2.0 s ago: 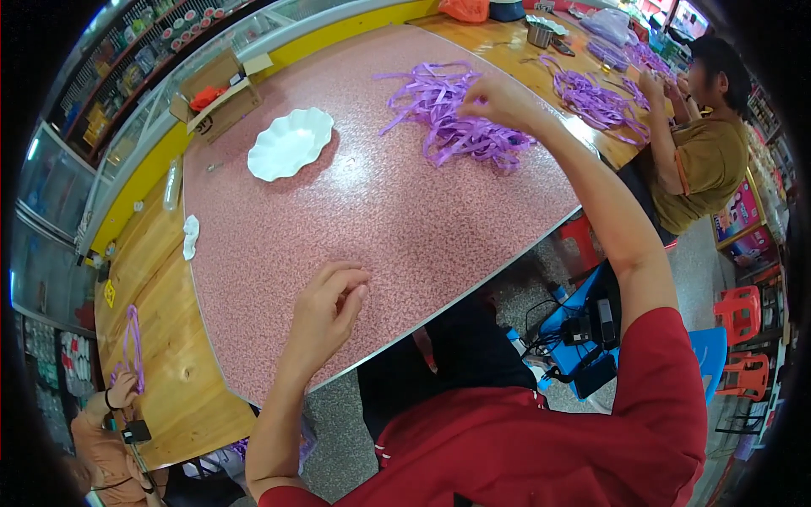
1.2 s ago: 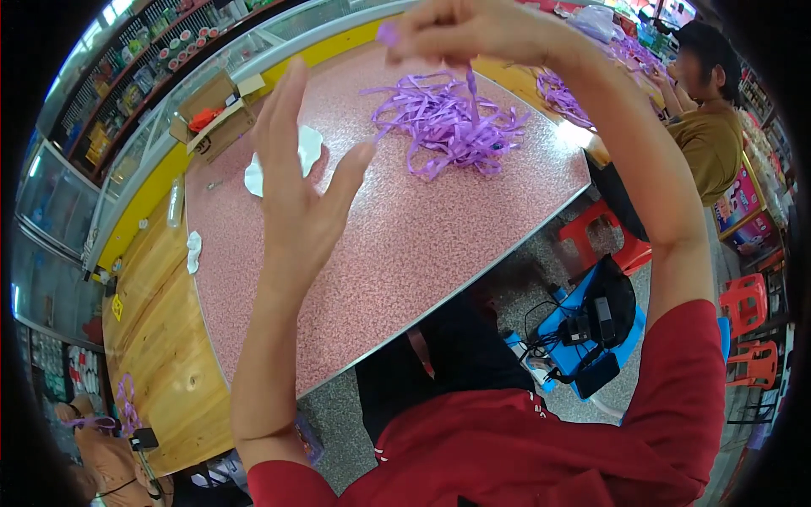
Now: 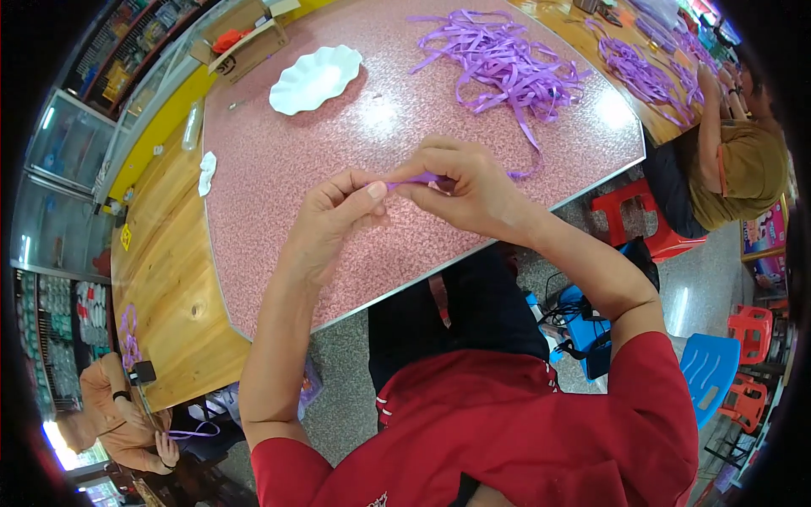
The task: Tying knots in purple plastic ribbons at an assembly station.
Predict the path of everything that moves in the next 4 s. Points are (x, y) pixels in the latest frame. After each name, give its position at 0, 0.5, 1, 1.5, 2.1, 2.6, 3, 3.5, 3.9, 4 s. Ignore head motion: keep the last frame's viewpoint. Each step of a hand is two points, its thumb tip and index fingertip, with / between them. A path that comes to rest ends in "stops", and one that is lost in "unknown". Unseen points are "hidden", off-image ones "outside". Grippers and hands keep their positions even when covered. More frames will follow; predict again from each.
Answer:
purple ribbon strand: (424, 180) (426, 171) (428, 175) (442, 172) (436, 185) (464, 232) (383, 167) (388, 176) (387, 187) (387, 185)
left hand: (378, 185)/(385, 187) (408, 194)/(403, 171) (400, 191)/(401, 178) (396, 204)/(393, 198) (378, 185)/(376, 178) (390, 208)/(392, 198) (385, 190)/(381, 180) (376, 182)/(387, 180) (381, 197)/(385, 182) (381, 199)/(381, 181)
right hand: (408, 187)/(394, 176) (424, 181)/(414, 170) (428, 187)/(422, 175) (422, 187)/(424, 180) (404, 181)/(407, 183) (398, 181)/(400, 194) (392, 166)/(388, 177) (398, 184)/(391, 188) (397, 196)/(398, 189) (399, 193)/(399, 187)

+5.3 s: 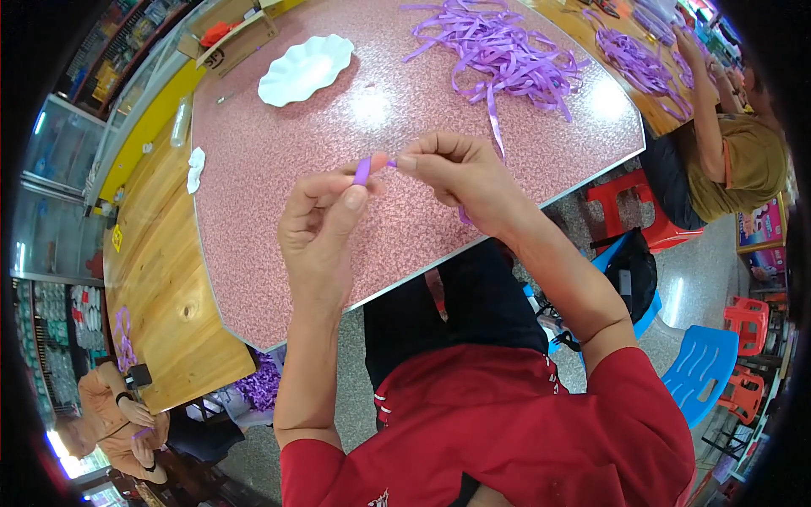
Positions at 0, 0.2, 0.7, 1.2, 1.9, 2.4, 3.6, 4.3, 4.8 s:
purple ribbon strand: (390, 164) (391, 173) (392, 175) (413, 185) (388, 164) (405, 166) (416, 165) (414, 158) (421, 168)
left hand: (361, 194)/(354, 181) (384, 199)/(384, 188) (387, 200)/(382, 192) (376, 180)/(382, 172) (380, 171)/(387, 167) (396, 179)/(394, 173) (413, 175)/(408, 159) (409, 172)/(401, 163) (416, 178)/(407, 170)
right hand: (406, 165)/(399, 164) (407, 183)/(404, 185) (397, 175)/(397, 181) (406, 194)/(403, 180) (402, 167)/(408, 162) (416, 156)/(409, 162) (425, 161)/(420, 166) (424, 173)/(413, 161) (438, 176)/(426, 167)

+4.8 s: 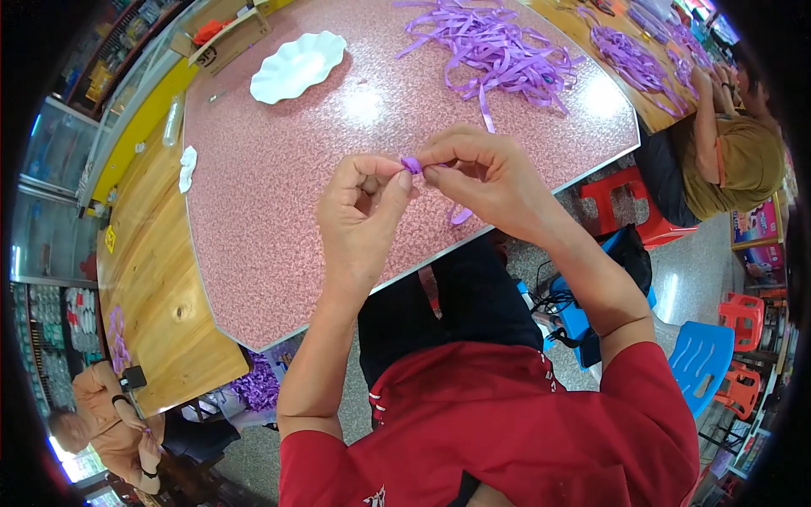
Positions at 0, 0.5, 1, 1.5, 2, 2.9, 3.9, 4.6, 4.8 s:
purple ribbon strand: (412, 165) (418, 168) (426, 176) (426, 179) (427, 192) (520, 58) (484, 140) (395, 204) (411, 203)
left hand: (407, 176)/(398, 168) (412, 179)/(405, 173) (417, 185)/(413, 179) (420, 190)/(415, 182) (429, 198)/(425, 175) (436, 112)/(442, 96) (370, 212)/(375, 201) (334, 211)/(343, 210) (344, 209)/(351, 211)
right hand: (430, 173)/(418, 164) (432, 169)/(427, 163) (436, 176)/(428, 172) (436, 179)/(432, 171) (436, 186)/(443, 187) (667, 28)/(642, 26) (370, 190)/(352, 172) (380, 224)/(357, 194) (386, 220)/(370, 202)

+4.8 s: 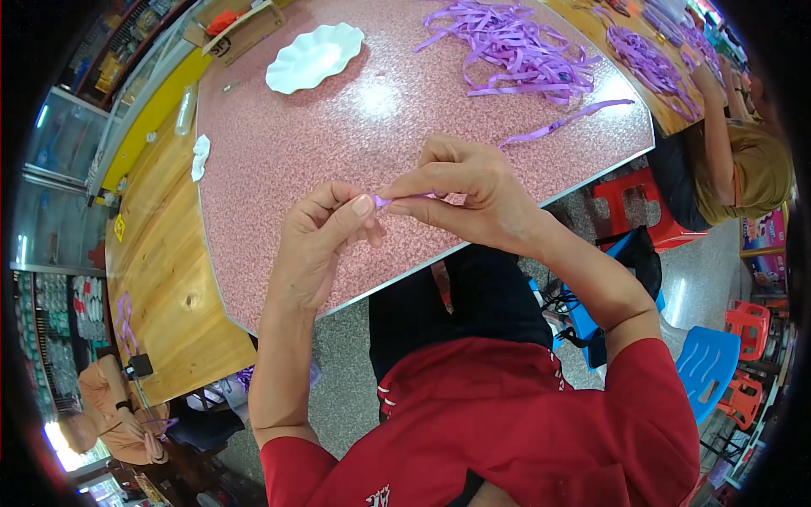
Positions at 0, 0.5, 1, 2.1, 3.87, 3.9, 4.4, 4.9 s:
purple ribbon strand: (431, 195) (448, 187) (458, 170) (520, 183) (488, 217) (488, 218) (492, 220) (470, 169)
left hand: (363, 199)/(369, 202) (389, 197)/(384, 180) (382, 210)/(376, 204) (390, 195)/(384, 185) (403, 192)/(403, 169) (403, 192)/(401, 169) (404, 189)/(398, 171) (407, 189)/(401, 180)
right hand: (405, 211)/(390, 193) (420, 196)/(410, 184) (433, 188)/(429, 180) (410, 167)/(401, 178) (417, 171)/(409, 177) (417, 170)/(409, 177) (419, 167)/(413, 173) (434, 185)/(428, 180)

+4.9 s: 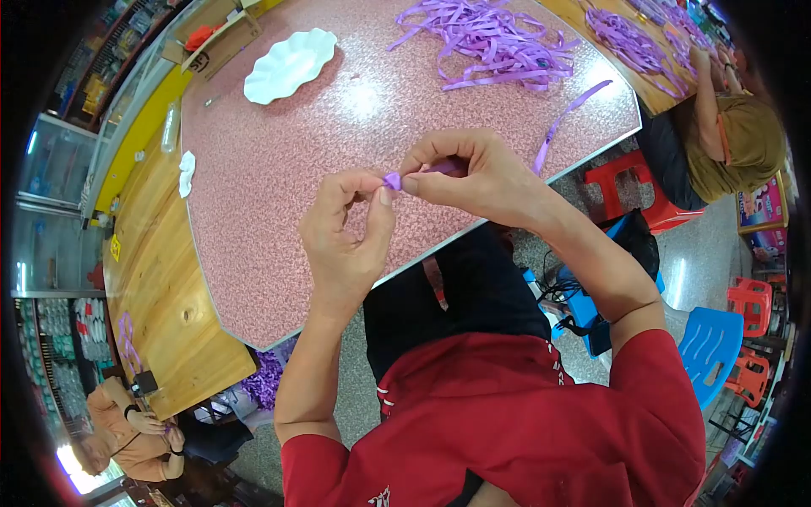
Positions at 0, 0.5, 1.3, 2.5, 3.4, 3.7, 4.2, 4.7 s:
purple ribbon strand: (446, 166) (513, 227) (509, 224) (556, 175) (560, 176) (440, 177) (440, 130) (437, 194)
left hand: (383, 191)/(377, 183) (392, 195)/(387, 188) (397, 199)/(389, 188) (407, 191)/(397, 174) (369, 223)/(370, 237) (264, 211)/(274, 215) (411, 188)/(402, 138) (425, 203)/(433, 178)
right hand: (409, 185)/(404, 181) (410, 190)/(404, 184) (410, 189)/(409, 183) (410, 181)/(413, 179) (406, 205)/(412, 199) (474, 125)/(455, 102) (505, 135)/(507, 119) (460, 187)/(457, 179)

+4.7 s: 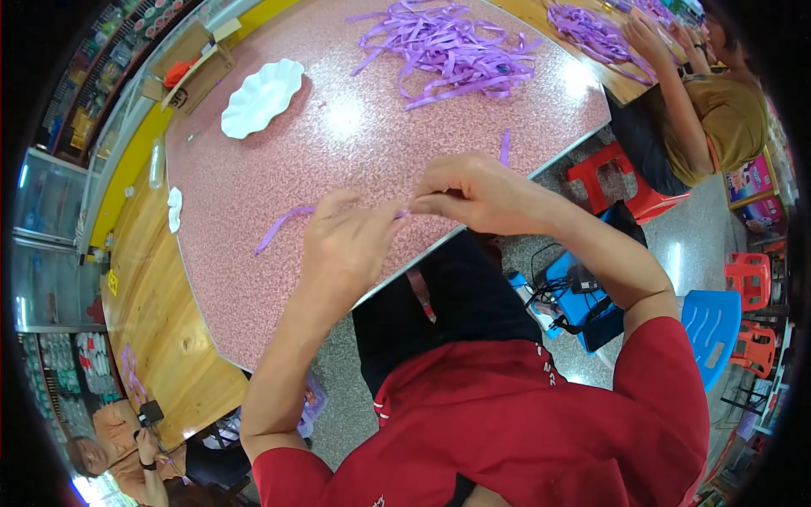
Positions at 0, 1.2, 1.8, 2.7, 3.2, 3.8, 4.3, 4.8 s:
purple ribbon strand: (403, 213) (349, 180) (369, 184) (364, 186) (369, 147) (391, 181) (372, 215) (374, 231)
left hand: (393, 223)/(397, 199) (432, 213)/(456, 194) (448, 145)/(483, 118) (458, 128)/(476, 108) (283, 162)/(301, 144) (211, 199)/(228, 189) (301, 175)/(344, 191) (331, 184)/(337, 176)
right hand: (425, 204)/(423, 197) (508, 147)/(492, 133) (488, 171)/(478, 147) (481, 155)/(469, 152) (565, 133)/(551, 123) (620, 112)/(607, 107) (346, 187)/(333, 168) (361, 175)/(349, 160)

